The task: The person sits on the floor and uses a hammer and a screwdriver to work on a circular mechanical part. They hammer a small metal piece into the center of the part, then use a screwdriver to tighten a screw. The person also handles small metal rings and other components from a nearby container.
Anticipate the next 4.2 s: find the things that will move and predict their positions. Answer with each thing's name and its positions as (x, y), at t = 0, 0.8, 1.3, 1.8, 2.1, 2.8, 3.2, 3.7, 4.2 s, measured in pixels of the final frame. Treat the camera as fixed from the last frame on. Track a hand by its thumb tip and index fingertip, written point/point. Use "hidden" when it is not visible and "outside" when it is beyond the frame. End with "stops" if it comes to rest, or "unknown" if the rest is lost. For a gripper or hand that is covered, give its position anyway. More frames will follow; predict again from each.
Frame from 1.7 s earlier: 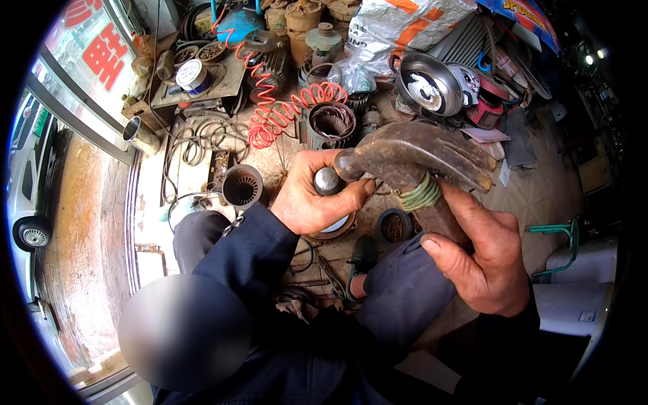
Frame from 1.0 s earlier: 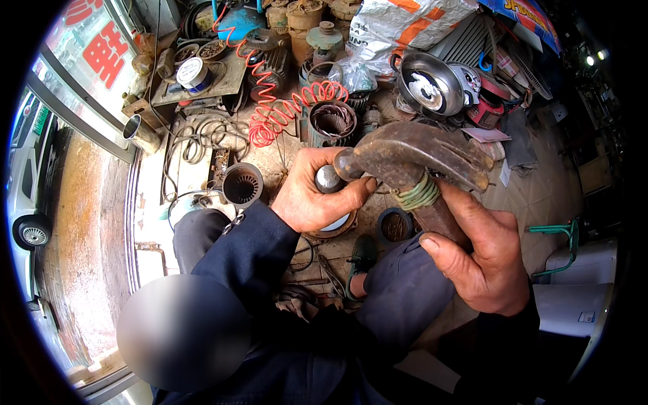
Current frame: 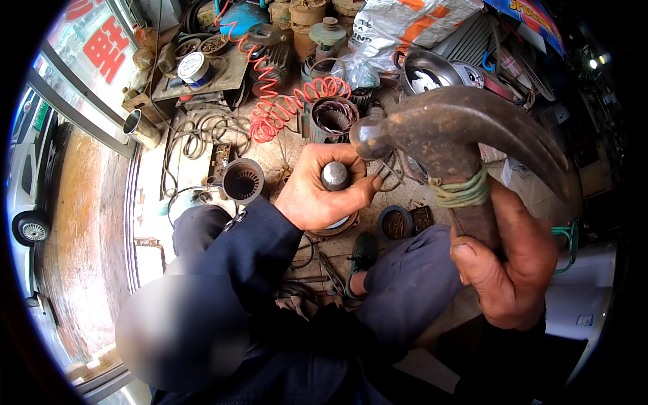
claw hammer with wooden handle: (458, 177) (491, 194) (466, 187) (459, 189) (455, 190) (452, 192) (448, 273) (467, 285) (467, 278)
long screwdriver with metal-capped handle: (335, 175) (327, 177) (327, 175) (336, 182) (336, 182) (336, 184) (361, 259) (349, 250) (345, 240)
left hand: (376, 184)/(350, 193) (371, 185)/(351, 191) (366, 183)/(346, 192) (370, 190)/(349, 197) (369, 186)/(352, 194) (370, 189)/(356, 196) (387, 270)/(381, 260) (396, 286)/(383, 283) (393, 279)/(384, 276)
right hand: (459, 256)/(471, 181) (468, 259)/(495, 179) (462, 252)/(476, 185) (459, 249)/(470, 179) (455, 250)/(465, 179) (449, 257)/(463, 180) (438, 305)/(455, 266) (459, 318)/(468, 319) (447, 306)/(457, 306)

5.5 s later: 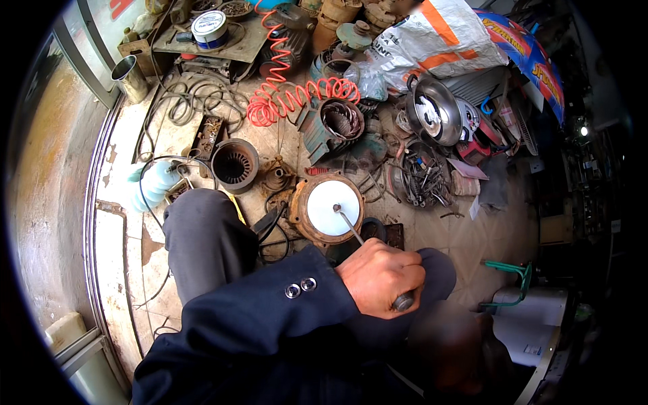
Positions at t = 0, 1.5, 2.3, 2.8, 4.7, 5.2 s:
claw hammer with wooden handle: (491, 349) (452, 318) (480, 310) (476, 302) stops
long screwdriver with metal-capped handle: (367, 248) (361, 236) (363, 235) (364, 235) (368, 233) (369, 234)
left hand: (412, 284)/(403, 284) (411, 271)/(406, 265) (415, 267)/(408, 261) (425, 268)/(412, 258) (425, 271)/(426, 251) (425, 268)/(428, 250)
right hand: (436, 341)/(448, 326) (443, 341)/(455, 317) (460, 336)/(469, 310) (457, 332)/(476, 296) (449, 329)/(472, 290) (457, 308)/(458, 302)

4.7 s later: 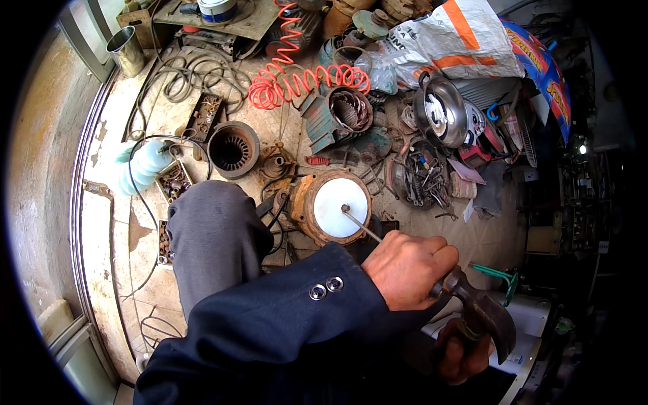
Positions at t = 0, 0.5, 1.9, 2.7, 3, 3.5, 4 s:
claw hammer with wooden handle: (479, 314) (479, 315) (515, 319) (512, 322) (491, 315) (518, 330) (528, 359)
left hand: (436, 287)/(441, 268) (437, 284)/(443, 267) (432, 274)/(437, 268) (437, 271)/(439, 265) (439, 268)/(439, 262) (436, 271)/(438, 268) (435, 275)/(440, 266)
right hand: (453, 344)/(478, 308) (460, 323)/(462, 318) (495, 324)/(504, 314) (490, 325)/(507, 311) (476, 332)/(495, 315) (486, 357)/(510, 317) (458, 352)/(488, 322)

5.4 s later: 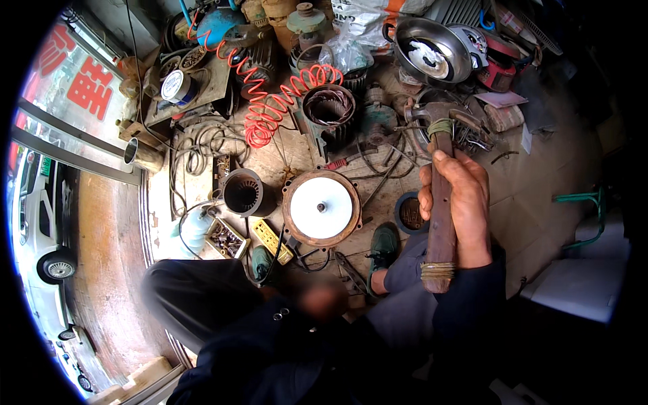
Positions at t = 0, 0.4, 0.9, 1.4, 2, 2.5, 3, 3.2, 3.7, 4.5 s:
claw hammer with wooden handle: (441, 187) (447, 191) (441, 192) (436, 187) (424, 185) hidden hidden hidden hidden hidden
left hand: (339, 310)/(337, 305) (301, 246)/(300, 239) (312, 220)/(317, 206) (277, 210)/(275, 207) (301, 227)/(305, 213) (106, 222)/(107, 200) (123, 227)/(123, 204) (121, 224)/(122, 206) (183, 201)/(175, 189) (314, 208)/(308, 182)
right hand: (440, 149)/(430, 162) (450, 154)/(441, 170) (436, 160)/(427, 172) (419, 161)/(415, 168) (404, 162)/(402, 170) (383, 259)/(384, 247) (351, 286)/(350, 277) (342, 290)/(343, 291) (449, 160)/(447, 148) (444, 137)/(443, 135)

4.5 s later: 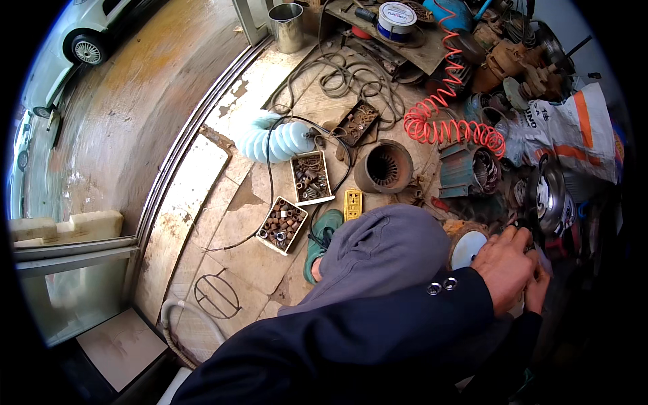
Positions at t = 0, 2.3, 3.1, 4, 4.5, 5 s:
flat metal washer: hidden (445, 295) (447, 289) hidden hidden (533, 298)
left hand: (518, 281)/(526, 264) (381, 166)/(370, 157) (378, 170)/(367, 160) (413, 179)/(392, 162) (426, 195)/(422, 179) (456, 297)/(464, 284)
right hand: (528, 268)/(527, 266) (443, 296)/(443, 297) (443, 298)/(444, 295) (442, 292)/(443, 292) (445, 293)/(447, 294) (533, 301)/(532, 301)

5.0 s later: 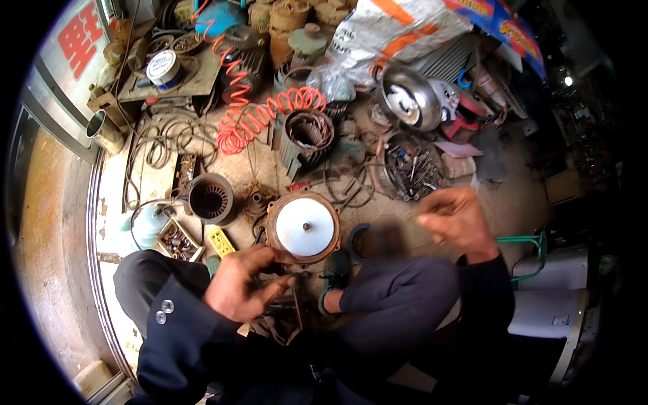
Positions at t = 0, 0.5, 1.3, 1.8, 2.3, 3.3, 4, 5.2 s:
flat metal washer: (413, 217) (302, 245) (315, 225) (307, 227) stops
small metal ring: hidden hidden hidden hidden hidden (311, 279) (310, 259) (312, 269)
left hand: (288, 282)/(289, 264) (293, 244)/(300, 234) (296, 284)/(304, 277) (301, 290)/(307, 281) (299, 293)/(307, 284) (305, 279)/(309, 274) (301, 260)/(304, 259) (303, 271)/(302, 264)
right hand: (421, 217)/(421, 217) (311, 244)/(309, 240) (317, 227)/(316, 217) (312, 234)/(309, 222) (312, 234)/(310, 224) (318, 279)/(319, 267) (316, 255)/(311, 257) (317, 274)/(316, 271)

